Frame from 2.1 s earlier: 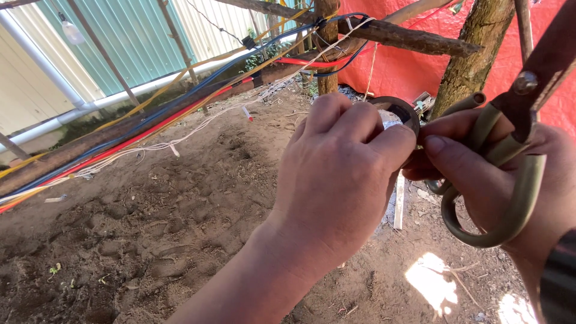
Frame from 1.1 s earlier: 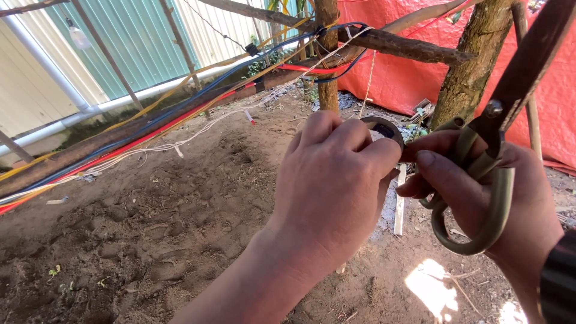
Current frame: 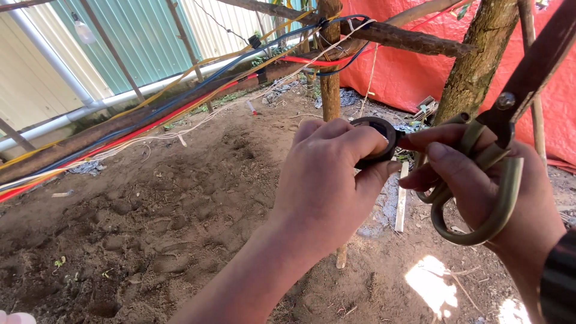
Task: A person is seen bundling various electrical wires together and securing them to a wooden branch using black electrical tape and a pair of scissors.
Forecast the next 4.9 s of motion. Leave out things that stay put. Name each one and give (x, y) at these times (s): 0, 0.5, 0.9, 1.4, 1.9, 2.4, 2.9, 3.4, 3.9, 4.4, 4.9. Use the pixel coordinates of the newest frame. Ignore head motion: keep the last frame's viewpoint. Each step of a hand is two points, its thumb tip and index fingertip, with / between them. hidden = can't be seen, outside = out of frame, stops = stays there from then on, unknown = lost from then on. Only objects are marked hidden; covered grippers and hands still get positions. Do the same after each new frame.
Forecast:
large metal scissors: (502, 110) (449, 123) (435, 129) (440, 125) (425, 138) (441, 137) (528, 103) (444, 138) (443, 145) (458, 154) (460, 159)
black electrical tape roll: (372, 141) (381, 154) (379, 159) (382, 168) (381, 193) (369, 180) (354, 139) (375, 142) (407, 163) (407, 170) (408, 181)
left hand: (397, 169)/(382, 155) (390, 185)/(391, 170) (394, 181)/(389, 178) (402, 195)/(384, 186) (397, 214)/(379, 209) (394, 188)/(373, 193) (334, 125)/(353, 144) (354, 124)/(379, 148) (392, 165)/(408, 141) (417, 178)/(407, 154) (382, 134)/(380, 150)
right hand: (433, 146)/(412, 143) (409, 162)/(405, 166) (407, 160)/(405, 158) (412, 155)/(406, 157) (398, 161)/(392, 166) (413, 164)/(406, 165) (480, 126)/(462, 137) (388, 175)/(379, 161) (402, 183)/(404, 190) (408, 188)/(405, 188) (411, 188)/(406, 187)

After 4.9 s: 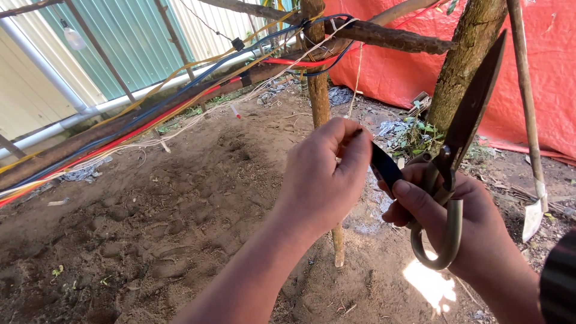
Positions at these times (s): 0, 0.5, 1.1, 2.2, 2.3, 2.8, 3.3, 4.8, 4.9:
large metal scissors: (446, 157) (456, 160) (467, 172) outside outside outside (554, 5) outside (511, 3)
black electrical tape roll: (394, 180) (408, 190) (439, 186) outside outside outside (537, 2) (483, 3) (483, 7)
white string-light wire: (358, 74) (358, 74) (358, 74) (358, 74) (358, 74) (358, 74) (358, 74) (385, 26) (390, 26)
left hand: (365, 134)/(364, 150) (363, 144)/(368, 137) (411, 151)/(406, 147) outside outside outside (474, 11)/(474, 4) (399, 10)/(398, 15) (406, 11)/(401, 15)
right hand: (398, 187)/(394, 186) (407, 191)/(402, 203) (431, 190)/(435, 201) outside outside outside (540, 11)/(545, 8) (489, 11)/(492, 5) (488, 14)/(491, 11)

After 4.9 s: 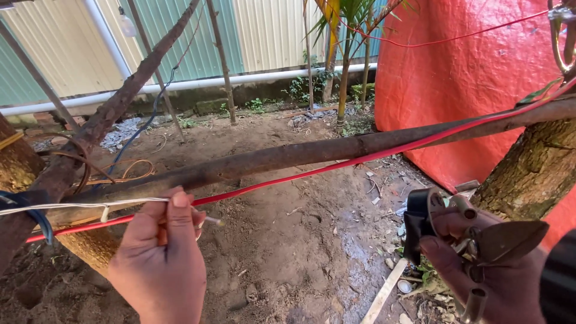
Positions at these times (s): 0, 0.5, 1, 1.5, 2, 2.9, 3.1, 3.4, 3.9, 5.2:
large metal scissors: (486, 247) (480, 247) (488, 244) (422, 255) (465, 176) (475, 164) (529, 92) (467, 62) (432, 59) (481, 164)
black electrical tape roll: (423, 216) (423, 218) (431, 217) (358, 243) (367, 174) (374, 192) (426, 130) (405, 104) (389, 97) (415, 185)
white string-light wire: (176, 201) (221, 188) (229, 172) (250, 169) (283, 162) (284, 149) (289, 151) (289, 156) (248, 158) (261, 162)
left hand: (177, 198)/(183, 194) (228, 187)/(245, 203) (234, 168)/(248, 185) (263, 162)/(271, 171) (296, 154)/(303, 161) (294, 143)/(301, 145) (294, 144)/(306, 153) (378, 219)/(382, 217) (347, 145)/(348, 147) (361, 150)/(349, 150)
right hand: (426, 240)/(436, 235) (428, 241)/(439, 235) (437, 245)/(446, 232) (370, 268)/(363, 271) (383, 194)/(370, 188) (409, 202)/(385, 207) (451, 130)/(441, 159) (419, 96)/(425, 115) (394, 97)/(397, 106) (413, 179)/(427, 201)

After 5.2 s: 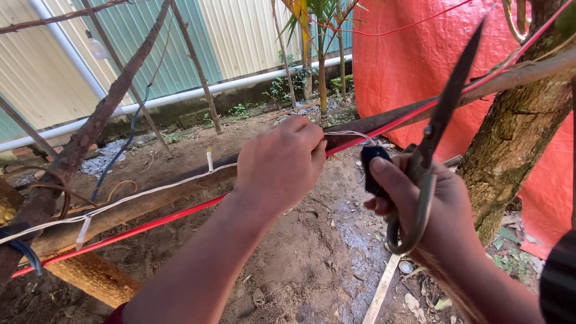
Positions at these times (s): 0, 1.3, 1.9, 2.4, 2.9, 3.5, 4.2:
large metal scissors: (429, 140) (381, 147) (373, 145) (370, 145) (369, 147) (369, 142) (354, 147)
black electrical tape roll: (376, 167) (340, 172) (333, 170) (331, 175) (329, 176) (332, 172) (334, 173)
white string-light wire: (234, 166) (227, 167) (221, 167) (222, 167) (229, 165) (240, 157) (298, 144)
left hand: (325, 141)/(316, 143) (348, 187)/(314, 146) (342, 181)/(312, 149) (328, 164)/(319, 149) (320, 138)/(312, 141) (310, 114)/(303, 141) (307, 119)/(295, 128)
right hand: (374, 162)/(389, 180) (344, 155)/(349, 175) (340, 154)/(339, 161) (334, 158)/(336, 163) (327, 167)/(333, 173) (339, 158)/(339, 176) (329, 170)/(332, 182)

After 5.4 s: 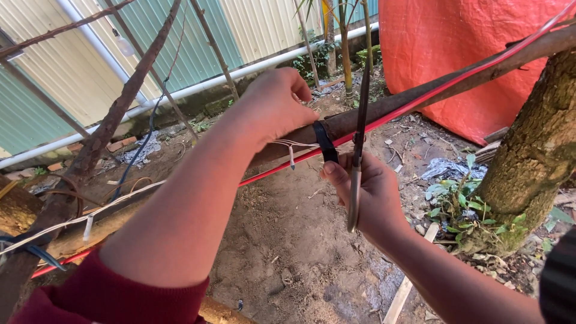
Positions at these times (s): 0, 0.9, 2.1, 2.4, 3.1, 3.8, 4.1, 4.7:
large metal scissors: (359, 144) (360, 145) (356, 141) (360, 148) (357, 152) (357, 151) (358, 148) (352, 158)
black electrical tape roll: (335, 168) (337, 168) (329, 158) (332, 165) (333, 160) (329, 159) stops
white string-light wire: (284, 143) (280, 156) stops
left hand: (314, 123)/(305, 107) (318, 92)/(317, 95) (338, 129)/(316, 140) (346, 162)/(330, 107) (322, 150)/(324, 114) (316, 96)/(310, 109) (325, 118)/(328, 123) (327, 159)/(325, 100)
right hand: (326, 166)/(333, 174) (324, 166)/(333, 175) (320, 162)/(325, 170) (328, 170)/(324, 168) (327, 161)/(331, 163) (319, 157)/(322, 162) (318, 155)/(323, 162) (321, 167)/(318, 161)

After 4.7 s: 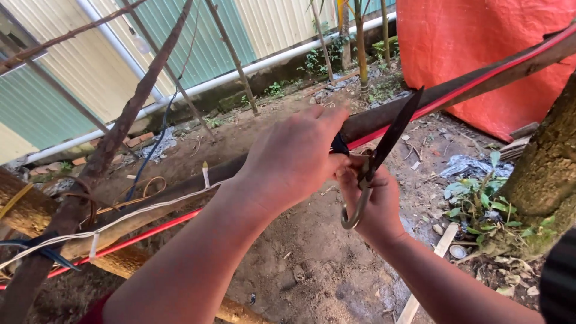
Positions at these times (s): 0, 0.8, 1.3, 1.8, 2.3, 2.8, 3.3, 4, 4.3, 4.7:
large metal scissors: (372, 162) (367, 162) (372, 157) (374, 174) (450, 275) (378, 110) (317, 136) (316, 138) (317, 140) (320, 149)
black electrical tape roll: (347, 159) (341, 160) (336, 159) (320, 123) (315, 122) (315, 117) (318, 113) (312, 94) (314, 83) (315, 90)
left hand: (346, 164)/(345, 101) (345, 99)/(335, 106) (344, 130)/(354, 136) (335, 114)/(328, 123) (337, 102)/(322, 114) (334, 92)/(334, 106) (341, 98)/(317, 115) (331, 56)/(315, 82) (328, 41)/(317, 67) (330, 49)/(314, 74)
right hand: (339, 171)/(335, 164) (336, 162)/(336, 162) (334, 165)/(333, 166) (345, 183)/(342, 178) (427, 271)/(420, 276) (353, 169)/(380, 121) (335, 155)/(363, 136) (335, 151)/(363, 138) (335, 148)/(364, 141) (343, 160)/(364, 147)

